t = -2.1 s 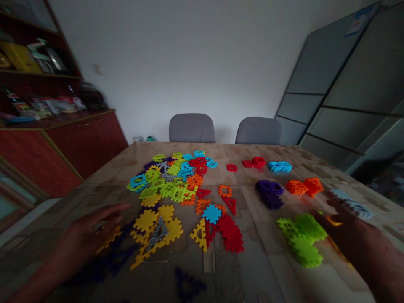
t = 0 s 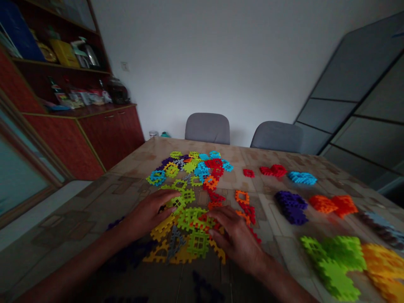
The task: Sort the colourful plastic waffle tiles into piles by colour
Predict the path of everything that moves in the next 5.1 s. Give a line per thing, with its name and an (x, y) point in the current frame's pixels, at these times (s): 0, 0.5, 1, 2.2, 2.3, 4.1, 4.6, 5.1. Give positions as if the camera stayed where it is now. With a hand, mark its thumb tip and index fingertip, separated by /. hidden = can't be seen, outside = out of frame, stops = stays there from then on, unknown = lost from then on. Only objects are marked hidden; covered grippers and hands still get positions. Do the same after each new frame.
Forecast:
green window-pattern square tile: (198, 244) (210, 266) (224, 291) (243, 300) (243, 299) (228, 287) outside outside
green window-pattern square tile: hidden hidden (180, 295) (186, 288) (182, 299) hidden outside hidden
left hand: (175, 207)/(181, 196) (175, 206)/(184, 200) (181, 278)/(197, 264) (168, 295)/(199, 274) (172, 284)/(202, 269) outside (188, 271)/(195, 259) (178, 229)/(184, 218)
right hand: (212, 230)/(204, 217) (208, 236)/(205, 237) (235, 285)/(219, 270) outside/(228, 277) outside/(229, 280) outside/(218, 268) outside/(212, 284) outside/(198, 281)

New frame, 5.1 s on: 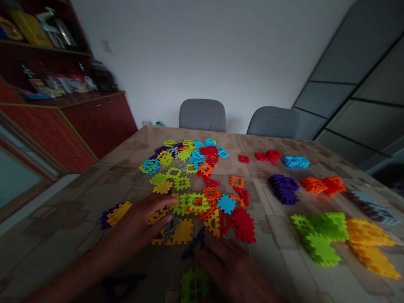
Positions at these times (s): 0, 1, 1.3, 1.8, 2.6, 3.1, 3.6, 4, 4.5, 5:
green window-pattern square tile: (182, 204) (187, 237) (184, 228) (193, 261) (195, 280) (194, 293) (194, 293) (194, 293) hidden hidden
green window-pattern square tile: hidden (180, 207) (180, 207) (180, 207) (180, 207) (181, 209) (178, 209) (171, 206) (189, 298) (190, 288)
left hand: (172, 214)/(178, 203) (175, 242)/(197, 221) (183, 239)/(193, 211) (175, 255)/(209, 242) (172, 213)/(180, 195) (178, 212)/(186, 194) (176, 204)/(184, 190) (171, 195)/(174, 183) (189, 270)/(200, 245) outside/(193, 254)
right hand: (197, 293)/(193, 258) (217, 252)/(207, 253) (216, 252)/(209, 258) (219, 247)/(211, 254) outside/(193, 256) outside/(194, 270) outside/(194, 271) outside/(194, 272) (221, 257)/(215, 260) outside/(196, 267)

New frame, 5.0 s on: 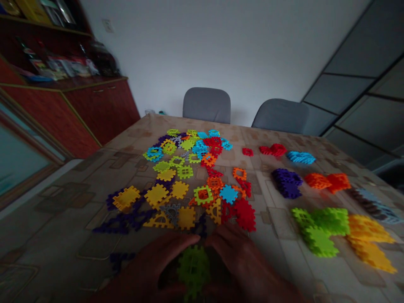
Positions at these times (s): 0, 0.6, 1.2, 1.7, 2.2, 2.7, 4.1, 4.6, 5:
green window-pattern square tile: (193, 268) (178, 261) (176, 250) (175, 243) (175, 243) (174, 239) (197, 275) (200, 258) (200, 261)
left hand: (183, 285)/(195, 238) (171, 281)/(192, 233) (171, 270)/(184, 226) (172, 261)/(183, 222) (171, 259)/(183, 222) (172, 252)/(181, 216) (197, 300)/(207, 247) (191, 283)/(204, 236) (187, 274)/(193, 225)
right hand: (204, 292)/(198, 250) (198, 298)/(197, 256) (225, 283)/(199, 244) (212, 290)/(205, 249) (202, 295)/(194, 250) (204, 295)/(192, 251) (224, 263)/(211, 246) (219, 271)/(203, 229) (205, 281)/(194, 238)

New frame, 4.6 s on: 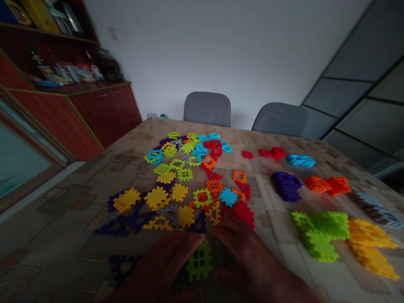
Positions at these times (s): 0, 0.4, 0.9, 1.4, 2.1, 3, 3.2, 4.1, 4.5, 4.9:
green window-pattern square tile: (185, 174) (185, 174) (185, 174) (188, 172) (193, 210) (199, 260) (201, 262) (201, 262) (201, 263) (216, 249)
left hand: (189, 288)/(202, 239) (185, 277)/(192, 227) (186, 264)/(195, 228) (186, 177)/(195, 165) (181, 214)/(208, 191) (187, 279)/(196, 236) (195, 284)/(203, 237) (182, 273)/(205, 234) (179, 272)/(206, 230) (197, 257)/(219, 219)
right hand: (217, 275)/(202, 232) (202, 285)/(193, 241) (201, 289)/(197, 236) (213, 262)/(201, 245) (230, 232)/(221, 224) (207, 294)/(197, 237) (205, 287)/(197, 238) (210, 285)/(199, 240) (208, 288)/(200, 244) (224, 269)/(212, 229)

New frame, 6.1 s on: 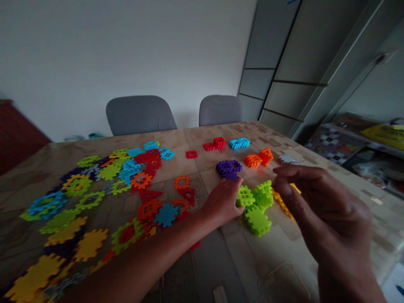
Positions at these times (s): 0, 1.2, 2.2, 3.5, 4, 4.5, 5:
left hand: (242, 208)/(244, 181) (238, 212)/(246, 186) (237, 212)/(247, 188) (237, 211)/(248, 187) (236, 211)/(248, 187) (226, 216)/(237, 194) (225, 222)/(239, 208)
right hand: (276, 188)/(275, 177) (270, 191)/(266, 188) (269, 190)/(264, 188) (257, 228)/(267, 211) (260, 229)/(266, 212) (276, 222)/(275, 211) (283, 217)/(270, 216)

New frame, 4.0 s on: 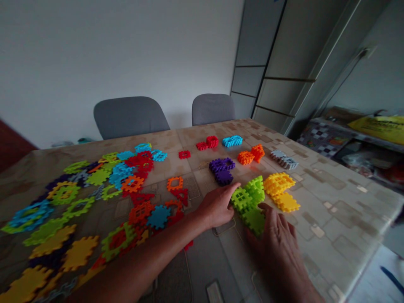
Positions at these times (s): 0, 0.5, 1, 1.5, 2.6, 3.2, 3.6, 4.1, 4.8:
green open-frame square tile: (117, 241) (117, 241) (117, 241) (117, 241) (117, 241) (117, 241) (117, 241) (117, 241) (146, 282)
left hand: (229, 208)/(241, 184) (219, 214)/(230, 191) (219, 220)/(231, 206) (238, 211)/(239, 184) (170, 255)/(186, 236) unknown
right hand: (252, 224)/(258, 207) (266, 216)/(266, 205) (272, 211)/(259, 211) (275, 209)/(264, 209) (260, 223)/(267, 202) unknown

